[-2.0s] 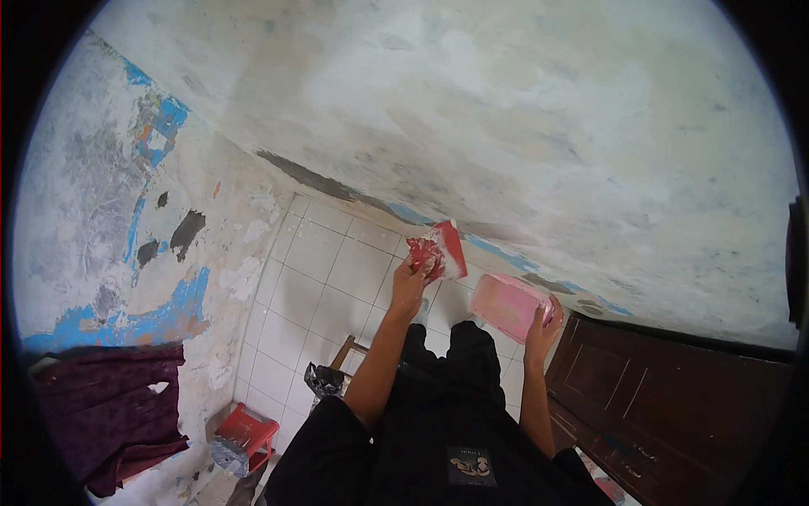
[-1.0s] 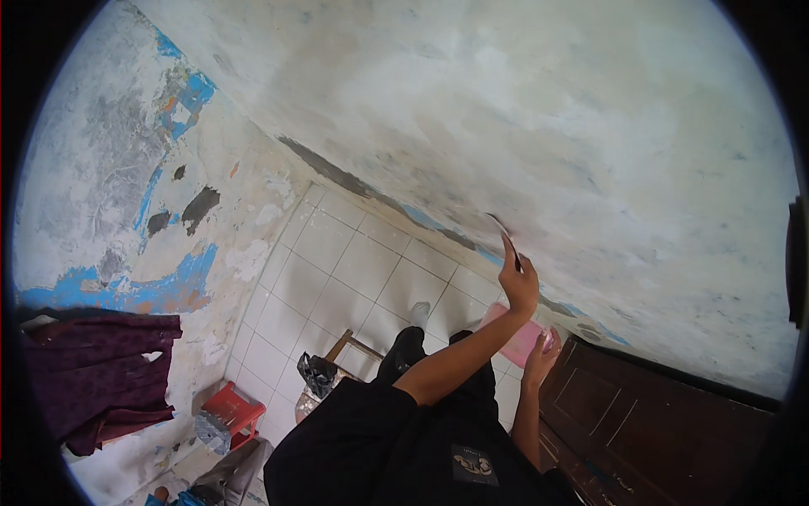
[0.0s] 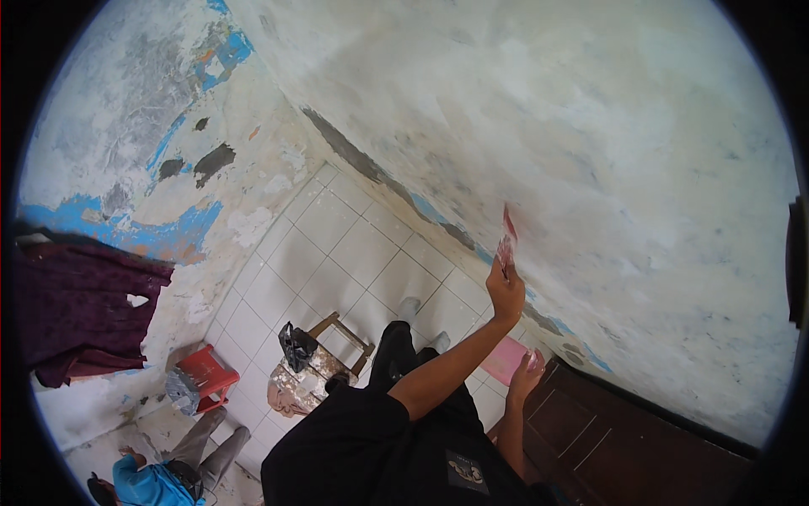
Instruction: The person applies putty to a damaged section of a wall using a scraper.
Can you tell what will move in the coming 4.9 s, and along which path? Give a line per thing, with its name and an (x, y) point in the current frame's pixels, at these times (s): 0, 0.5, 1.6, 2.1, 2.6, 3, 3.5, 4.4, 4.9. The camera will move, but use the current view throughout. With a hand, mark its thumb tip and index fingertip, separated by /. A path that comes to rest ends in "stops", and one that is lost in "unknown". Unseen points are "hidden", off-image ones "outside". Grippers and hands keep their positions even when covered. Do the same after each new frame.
red putty scraper: (508, 237) (454, 233) (481, 231) (487, 230) (500, 261) (528, 247) (505, 342) (563, 375) (561, 381)
pink plastic tub: (508, 362) (502, 371) (503, 374) (509, 375) (519, 367) (526, 356) (534, 335) (563, 365) (564, 374)
left hand: (510, 260)/(505, 245) (458, 244)/(457, 237) (485, 236)/(476, 230) (504, 249)/(492, 233) (513, 266)/(501, 251) (529, 266)/(527, 252) (498, 346)/(501, 337) (550, 375)/(561, 372) (547, 382)/(559, 379)
right hand: (528, 353)/(537, 352) (528, 367)/(537, 365) (527, 368)/(535, 366) (532, 368)/(539, 366) (544, 364)/(550, 362) (552, 353)/(558, 351) (560, 340)/(568, 330) (584, 380)/(597, 365) (586, 393)/(596, 372)

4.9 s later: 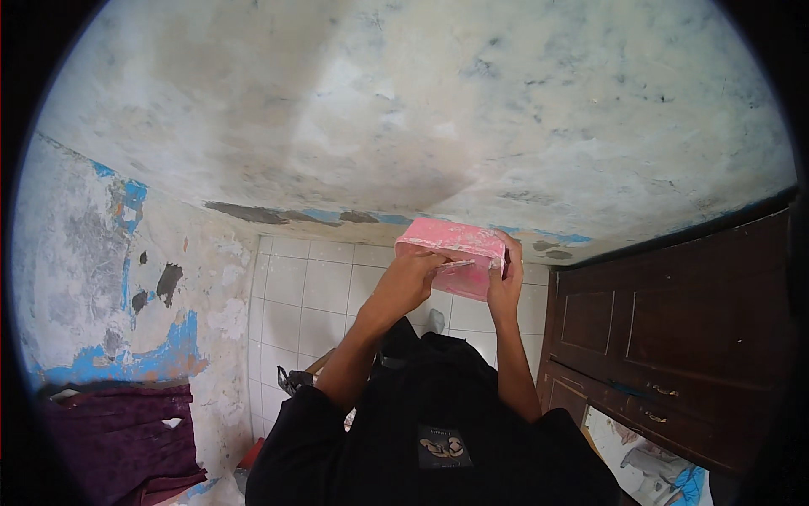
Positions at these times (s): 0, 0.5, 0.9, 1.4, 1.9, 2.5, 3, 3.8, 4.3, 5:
red putty scraper: (453, 263) (447, 275) (427, 264) (418, 254) (429, 264) (430, 260) (436, 253) (430, 263) (468, 248) (454, 262)
pink plastic tub: (453, 256) (451, 267) (455, 256) (450, 251) (453, 253) (450, 253) (458, 247) (467, 238) (446, 235) (429, 251)
left hand: (435, 272)/(449, 263) (429, 281)/(440, 273) (410, 273)/(418, 266) (403, 263)/(412, 252) (408, 270)/(418, 262) (412, 269)/(422, 261) (416, 264)/(427, 256) (413, 265)/(425, 255) (438, 257)/(453, 247) (432, 265)/(439, 260)
right hand: (490, 258)/(498, 233) (488, 262)/(495, 240) (482, 260)/(500, 237) (471, 258)/(496, 235) (476, 255)/(500, 235) (476, 258)/(499, 235) (492, 256)/(508, 233) (507, 244)/(518, 224) (501, 243)/(504, 216) (494, 243)/(482, 219)

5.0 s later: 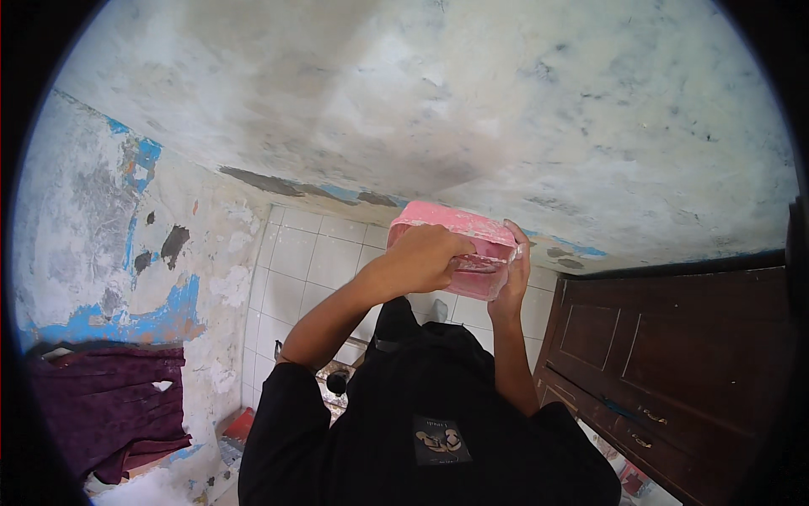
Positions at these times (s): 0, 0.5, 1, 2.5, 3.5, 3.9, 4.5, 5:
red putty scraper: (478, 263) (474, 276) (408, 244) (344, 197) (362, 184) (346, 201) (350, 183) (344, 195)
pink plastic tub: (454, 248) (456, 257) (480, 252) (427, 241) (436, 259) (432, 255) stops
left hand: (456, 263)/(463, 259) (445, 273)/(458, 270) (388, 244)/(395, 232) (348, 204)/(349, 201) (370, 189)/(359, 184) (354, 204)/(355, 202) (355, 190)/(359, 188) (350, 200)/(349, 196)
right hand: (521, 250)/(511, 222) (520, 251)/(506, 227) (519, 250)/(516, 235) (460, 226)/(465, 217) (468, 245)/(476, 240) (461, 240)/(467, 233) stops

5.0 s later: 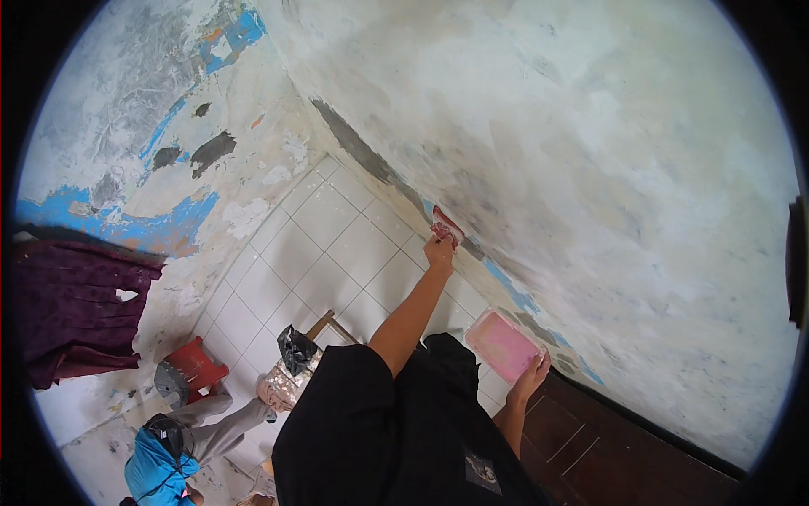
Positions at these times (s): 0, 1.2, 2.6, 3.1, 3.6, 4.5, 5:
red putty scraper: (446, 226) (437, 221) (444, 262) (463, 307) (476, 312) (498, 305) (511, 303)
pink plastic tub: (504, 347) (506, 351) (498, 336) (492, 300) (496, 304) (504, 299) (506, 293)
left hand: (450, 237)/(451, 231) (440, 221)/(444, 224) (437, 271)/(440, 261) (454, 311)/(453, 306) (469, 316)/(465, 311) (483, 310)/(489, 308) (497, 306)/(506, 303)
right hand: (540, 355)/(543, 348) (541, 357)/(545, 351) (527, 341)/(532, 336) (524, 307)/(532, 296) (529, 313)/(537, 301) (535, 315)/(546, 303) (544, 311)/(550, 293)

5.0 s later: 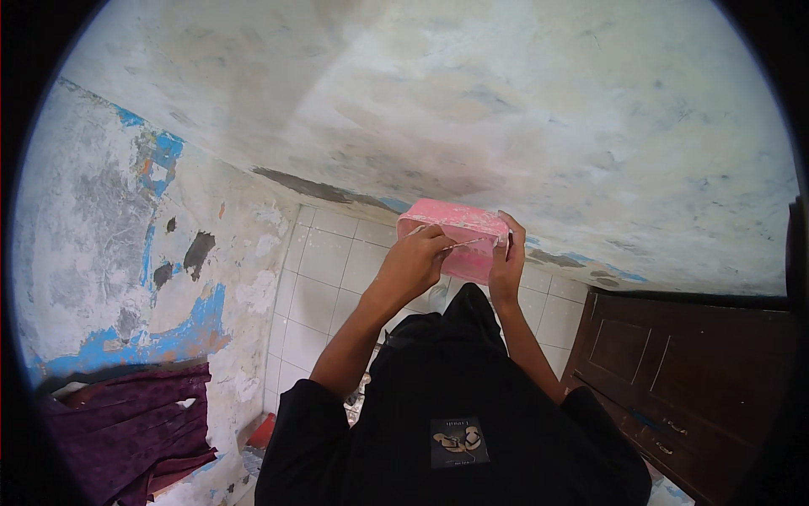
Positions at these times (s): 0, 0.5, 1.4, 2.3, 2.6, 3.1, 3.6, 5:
red putty scraper: (458, 244) (464, 247) (392, 219) (369, 177) (381, 163) (389, 158) (355, 167) (397, 154)
pink plastic tub: (454, 238) (463, 241) (495, 245) (498, 256) (501, 261) (496, 260) (492, 270) (503, 270)
left hand: (445, 253)/(453, 247) (451, 255)/(464, 246) (382, 225)/(383, 215) (378, 183)/(363, 179) (395, 168)/(369, 162) (414, 167)/(389, 153) (368, 170)/(354, 165) (420, 171)/(389, 154)
right hand: (499, 235)/(501, 216) (510, 237)/(512, 218) (538, 239)/(539, 226) (536, 247)/(539, 234) (535, 251)/(538, 240) (524, 247)/(526, 236) (527, 259)/(530, 248) (528, 255)/(533, 246)

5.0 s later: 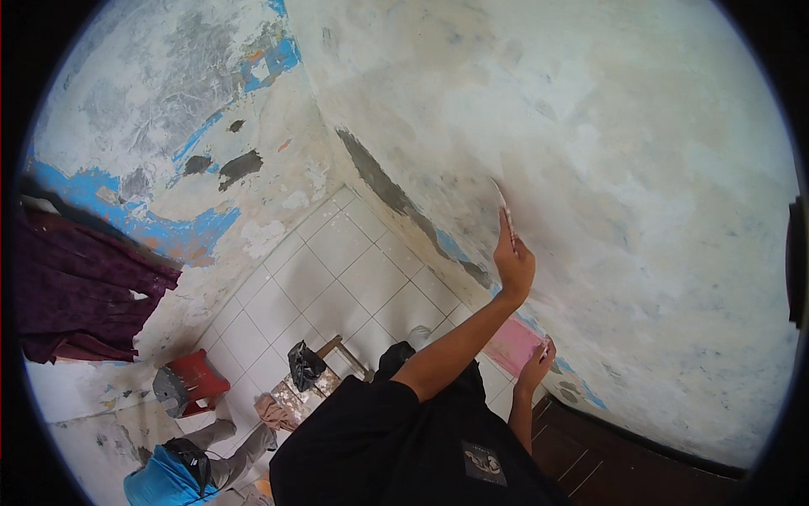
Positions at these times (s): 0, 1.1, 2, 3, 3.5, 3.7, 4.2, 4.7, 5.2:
red putty scraper: (506, 213) (474, 224) (475, 190) (536, 244) (533, 219) (558, 242) (496, 301) (517, 328) (516, 318)
pink plastic tub: (514, 347) (509, 350) (512, 379) (515, 381) (514, 384) (520, 372) (527, 327) (521, 317) (517, 312)
left hand: (514, 238)/(499, 209) (492, 235)/(473, 215) (494, 203)/(468, 186) (540, 277)/(527, 247) (546, 232)/(521, 213) (562, 276)/(547, 247) (483, 308)/(485, 294) (499, 325)/(507, 322) (503, 316)/(512, 315)
right hand: (542, 344)/(546, 339) (540, 354)/(544, 349) (544, 384)/(548, 378) (542, 379)/(546, 374) (541, 385)/(546, 380) (543, 367)/(548, 362) (554, 337)/(563, 328) (556, 332)/(563, 318) (555, 327)/(561, 313)

